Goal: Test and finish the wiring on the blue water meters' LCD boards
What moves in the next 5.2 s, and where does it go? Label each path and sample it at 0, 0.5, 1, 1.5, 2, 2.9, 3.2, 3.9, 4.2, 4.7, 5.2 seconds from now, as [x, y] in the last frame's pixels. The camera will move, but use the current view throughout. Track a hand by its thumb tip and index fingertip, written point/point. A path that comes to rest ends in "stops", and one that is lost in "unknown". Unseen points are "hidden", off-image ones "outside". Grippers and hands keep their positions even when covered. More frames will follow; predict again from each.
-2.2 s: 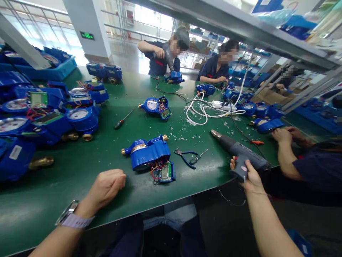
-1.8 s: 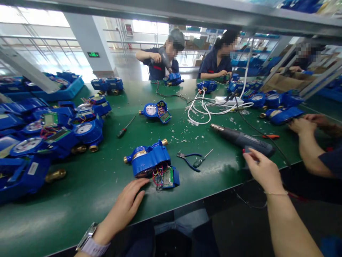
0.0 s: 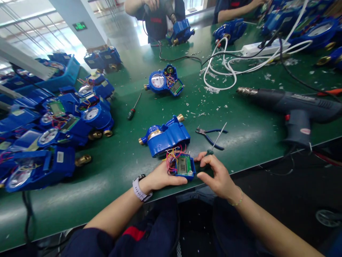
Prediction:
green-handled screwdriver: [213, 146] [216, 187] [211, 189] [208, 194] [203, 198] hidden hidden [196, 184] [201, 177] [195, 174] [195, 174]
wired LCD board in blue housing: [185, 166] [180, 168] [180, 169] [179, 171] [179, 170] [181, 167] [181, 165] [180, 169] stops
left hand: [189, 181]/[188, 157] [185, 188]/[185, 155] [183, 189]/[185, 154] [182, 189]/[184, 157] [181, 188]/[183, 155] [184, 185]/[182, 154] [183, 185]/[182, 154] [186, 188]/[188, 158] [182, 194]/[187, 157] [181, 190]/[185, 155] [182, 187]/[187, 155]
right hand: [197, 170]/[201, 168] [227, 193]/[212, 184] [218, 190]/[204, 186] [211, 192]/[201, 189] [205, 195]/[194, 190] [189, 189]/[174, 176] [186, 188]/[172, 175] [202, 182]/[190, 181] [193, 180]/[189, 168] [180, 187]/[186, 158] [183, 179]/[185, 158]

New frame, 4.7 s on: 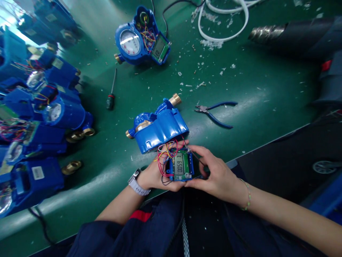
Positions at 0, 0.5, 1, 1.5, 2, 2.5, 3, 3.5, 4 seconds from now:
green-handled screwdriver: [200, 162] [199, 163] [200, 163] [208, 167] [199, 176] [225, 160] [222, 182] [208, 181] [213, 174]
right hand: [183, 181]/[187, 148] [187, 173]/[185, 149] [186, 176]/[188, 145] [212, 169]/[198, 163] [209, 176]/[194, 169] [223, 165]/[218, 163] [225, 189]/[211, 176] [225, 193]/[203, 180] [225, 182]/[206, 173]

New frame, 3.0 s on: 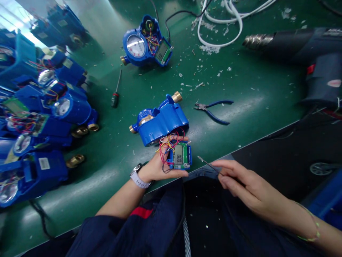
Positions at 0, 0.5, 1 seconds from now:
green-handled screwdriver: [219, 171] [207, 169] [211, 162]
right hand: [222, 177]/[210, 167] [222, 180]/[202, 167] [222, 170]/[205, 161]

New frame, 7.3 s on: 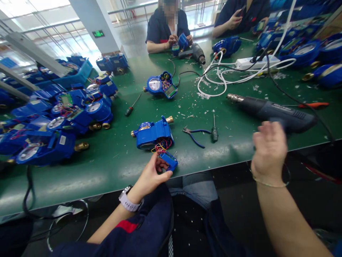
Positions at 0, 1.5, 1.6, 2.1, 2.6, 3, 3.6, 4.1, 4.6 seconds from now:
green-handled screwdriver: [214, 128] [214, 128] [214, 128] [214, 128] [214, 128] [213, 127] [218, 146] [186, 179] [187, 185]
left hand: [172, 171]/[167, 158] [173, 174]/[166, 155] [173, 174]/[166, 155] [172, 168]/[173, 154] [172, 171]/[173, 149] [166, 174]/[173, 147] [165, 177]/[173, 151] [164, 178]/[171, 149] [164, 178]/[171, 149]
right hand: [234, 136]/[248, 123] [167, 162]/[174, 146] [168, 161]/[174, 146] [169, 164]/[173, 145] [167, 166]/[173, 145] [196, 141]/[200, 130] [209, 143]/[204, 135] [190, 179]/[174, 161] [185, 178]/[175, 170]

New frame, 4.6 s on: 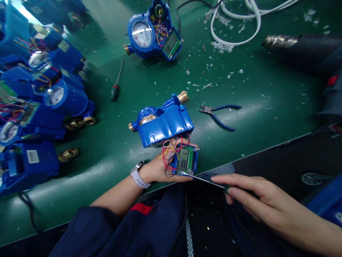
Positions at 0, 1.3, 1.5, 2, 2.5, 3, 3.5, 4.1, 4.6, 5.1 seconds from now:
green-handled screwdriver: [224, 188] [209, 186] [207, 185] [203, 183] [206, 180] [209, 176] [213, 173] [221, 187] [213, 186] [210, 185]
left hand: [191, 182]/[194, 143] [193, 184]/[195, 147] [193, 184]/[196, 148] [192, 180]/[194, 143] [192, 175]/[196, 140] [194, 175]/[198, 141] [198, 182]/[198, 148] [192, 190]/[193, 143] stops
right hand: [229, 188]/[210, 177] [206, 187]/[187, 172] [209, 187]/[183, 172] [201, 184]/[183, 171] [212, 181]/[184, 169] [205, 184]/[186, 169] [214, 178]/[197, 155] [231, 199]/[215, 188] [227, 193]/[210, 187] [220, 191]/[207, 189]

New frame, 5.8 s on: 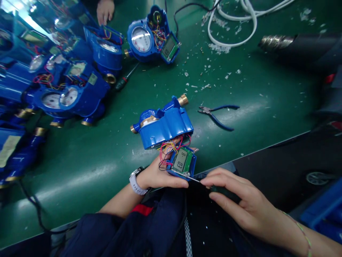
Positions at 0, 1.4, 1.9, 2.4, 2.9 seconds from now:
green-handled screwdriver: [208, 187] [167, 164] [180, 167] [184, 174] [194, 165]
wired LCD board in blue housing: [182, 162] [157, 175] [163, 170] [167, 166] [166, 162]
left hand: [191, 186]/[191, 143] [171, 184]/[150, 171] [144, 166]/[156, 156] [187, 187]/[158, 149] [181, 173]/[157, 150]
right hand: [211, 190]/[200, 186] [161, 173]/[170, 167] [174, 174]/[180, 172] [181, 178]/[181, 173] [200, 169]/[188, 164]

